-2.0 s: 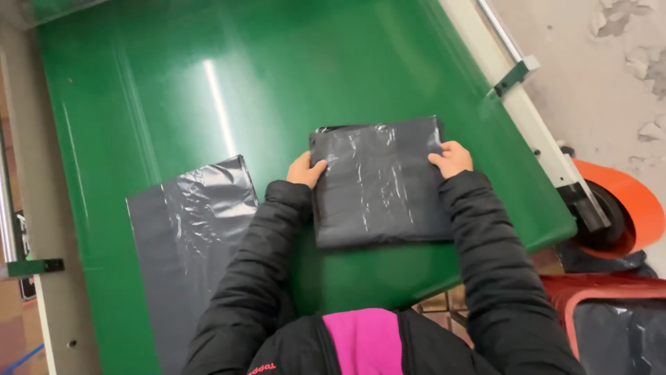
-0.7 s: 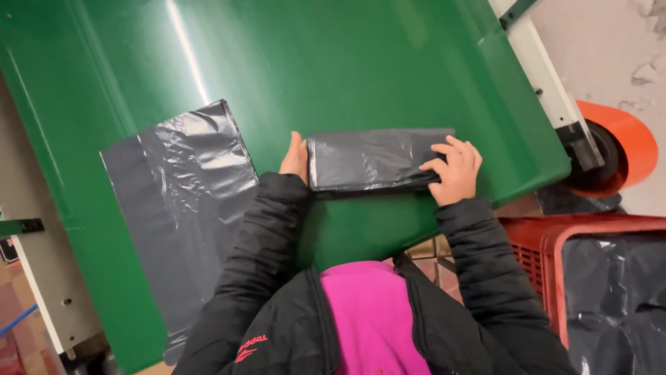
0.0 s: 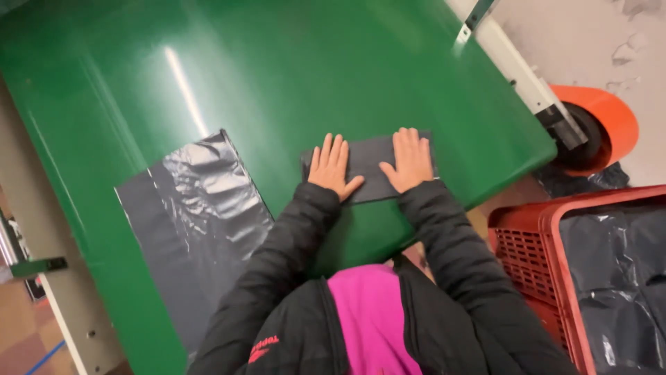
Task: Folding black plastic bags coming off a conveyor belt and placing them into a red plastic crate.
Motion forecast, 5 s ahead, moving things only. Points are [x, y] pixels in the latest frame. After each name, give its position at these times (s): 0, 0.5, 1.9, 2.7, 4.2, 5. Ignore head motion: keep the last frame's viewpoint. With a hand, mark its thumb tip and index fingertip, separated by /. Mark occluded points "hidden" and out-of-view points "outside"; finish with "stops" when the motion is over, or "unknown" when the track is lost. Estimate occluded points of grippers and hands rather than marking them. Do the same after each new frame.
black plastic bag: [369, 167] [369, 177] [351, 194] stops
black plastic bag: [196, 229] [196, 229] [196, 229] [207, 208] [212, 230] [222, 234]
left hand: [361, 181]/[344, 144] [337, 221]/[335, 218] outside [64, 271]/[97, 260] [84, 258]/[127, 239] [159, 301]/[165, 293]
right hand: [381, 168]/[398, 136] [354, 232]/[343, 207] [270, 359]/[237, 359] [230, 194]/[228, 203] [193, 247]/[178, 244] [182, 308]/[162, 298]

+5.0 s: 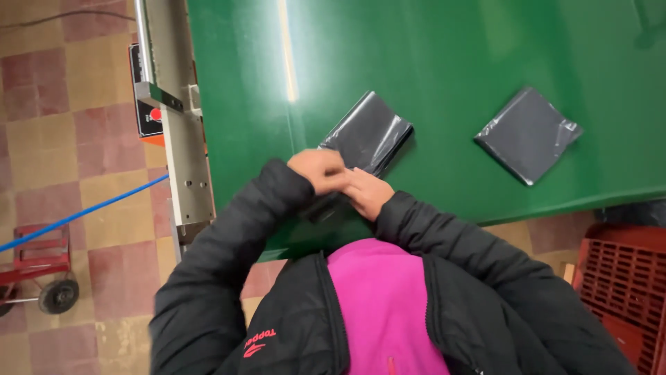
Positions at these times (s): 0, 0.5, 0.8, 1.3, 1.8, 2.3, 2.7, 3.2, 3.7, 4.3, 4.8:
black plastic bag: [362, 144] [383, 144] [429, 156] [577, 150] [567, 161] outside outside hidden hidden hidden hidden
black plastic bag: hidden hidden hidden hidden hidden hidden hidden [419, 132] [368, 180] [362, 114] [347, 108]
left hand: [339, 180]/[337, 176] [361, 140]/[346, 132] [412, 141]/[409, 134] [550, 132]/[537, 113] [544, 144]/[535, 131] outside outside [525, 295]/[540, 265] [334, 282]/[338, 268] [287, 76]/[293, 85] [294, 86]/[286, 92]
right hand: [349, 196]/[337, 180] [391, 168]/[384, 159] [440, 172]/[453, 164] [600, 160]/[633, 151] [589, 172]/[639, 156] outside outside [642, 320]/[653, 299] [417, 263]/[403, 255] [418, 75]/[415, 64] [393, 51]/[406, 27]

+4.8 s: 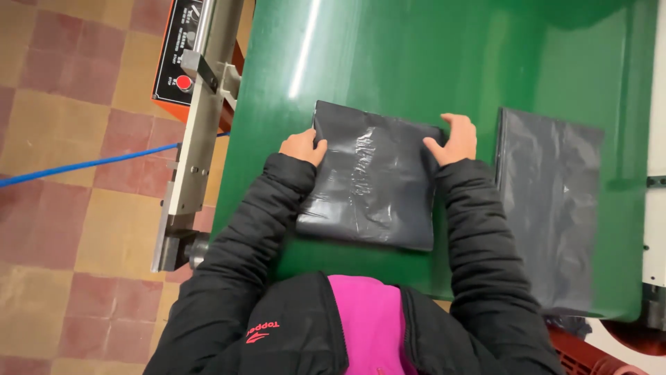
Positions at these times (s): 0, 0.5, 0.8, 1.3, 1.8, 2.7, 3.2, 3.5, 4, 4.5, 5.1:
black plastic bag: [369, 177] [374, 182] [362, 198] [363, 213] [351, 217] [345, 209] [344, 189] stops
black plastic bag: [548, 208] [548, 208] [548, 208] [548, 208] [548, 208] [548, 208] [548, 208] [530, 221] [541, 189] [520, 186] [519, 196]
left hand: [325, 142]/[313, 142] [369, 184]/[366, 164] [281, 157]/[317, 162] [361, 220]/[357, 188] [310, 268]/[311, 234] [357, 219]/[340, 214] [477, 329]/[512, 335] [516, 338]/[544, 338] [587, 159]/[577, 154] [558, 134]/[544, 124] [485, 141]/[503, 156]
right hand: [429, 139]/[449, 122] [410, 143]/[414, 131] [408, 224]/[405, 219] [375, 247]/[387, 235] [379, 253]/[407, 223] [393, 290]/[379, 274] [509, 324]/[491, 296] [552, 355]/[543, 325] [649, 211]/[658, 204] [606, 159]/[626, 143] [613, 229]/[616, 224]

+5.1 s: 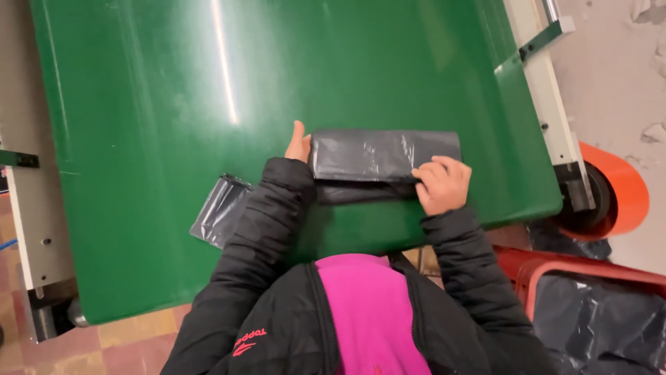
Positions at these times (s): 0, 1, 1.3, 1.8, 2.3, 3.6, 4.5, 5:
black plastic bag: [383, 164] [427, 182] [419, 190] [336, 228] [198, 224] outside outside hidden
left hand: [296, 123]/[331, 130] [395, 169]/[392, 195] [394, 173]/[381, 168] [300, 240]/[289, 226] [159, 220]/[134, 204] outside outside outside
right hand: [420, 176]/[416, 170] [414, 225]/[411, 215] [434, 210]/[426, 200] [344, 237]/[356, 215] [203, 233]/[219, 212] outside outside outside

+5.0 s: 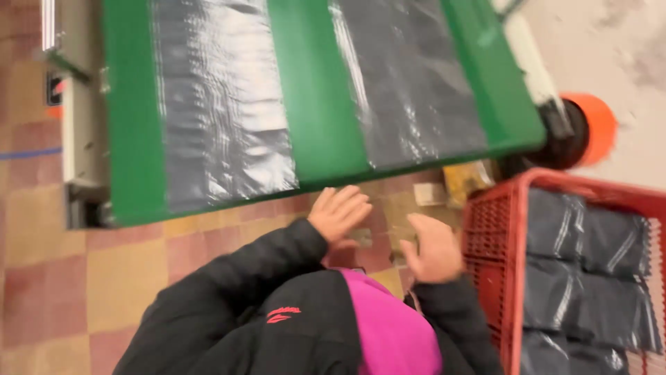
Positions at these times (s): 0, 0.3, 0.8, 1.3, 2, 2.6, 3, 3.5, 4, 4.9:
black plastic bag: [224, 99] [224, 99] [223, 125] [187, 72] [193, 74] [202, 77] [210, 97] [202, 94] [241, 115] [248, 112]
left hand: [357, 245]/[370, 210] [221, 226]/[200, 201] [174, 214]/[178, 223] [69, 62]/[97, 64] [131, 39]/[113, 22] [157, 47]/[182, 47] [134, 79]/[153, 85] [154, 124]/[154, 123] [192, 94]/[193, 102] [397, 149]/[411, 139]
right hand: [406, 245]/[414, 221] [282, 218]/[275, 196] [294, 199]/[293, 199] [255, 41]/[238, 39] [211, 18]/outside [198, 22]/[196, 15] [216, 91]/[208, 87] [181, 116]/[162, 95] [241, 113]/[234, 108] [422, 174]/[418, 164]

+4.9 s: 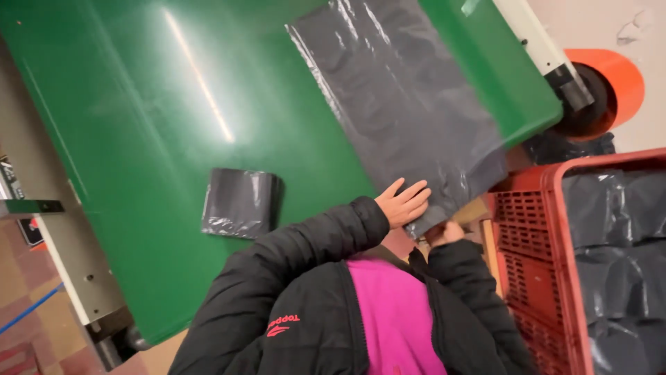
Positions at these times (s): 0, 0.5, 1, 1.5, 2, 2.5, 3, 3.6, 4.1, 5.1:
black plastic bag: [401, 115] [405, 83] [382, 80] [381, 88] [380, 98] [379, 96] [400, 101] [438, 108] [427, 115] [286, 183]
left hand: [410, 212]/[423, 202] [390, 121]/[390, 112] [322, 32]/[316, 31] [324, 26]/[309, 24] [291, 80]/[328, 73] [322, 106]/[303, 93] [387, 140]/[383, 138] [421, 87]/[406, 88] [375, 129]/[366, 122] [261, 175]/[250, 163]
right hand: [439, 211]/[432, 199] [513, 88]/[508, 77] [426, 13]/outside [391, 19]/[394, 1] [405, 48]/[404, 42] [411, 103]/[406, 95] [391, 142]/[378, 129] [459, 117]/[447, 107] [416, 131]/[421, 107] [278, 188]/[286, 134]

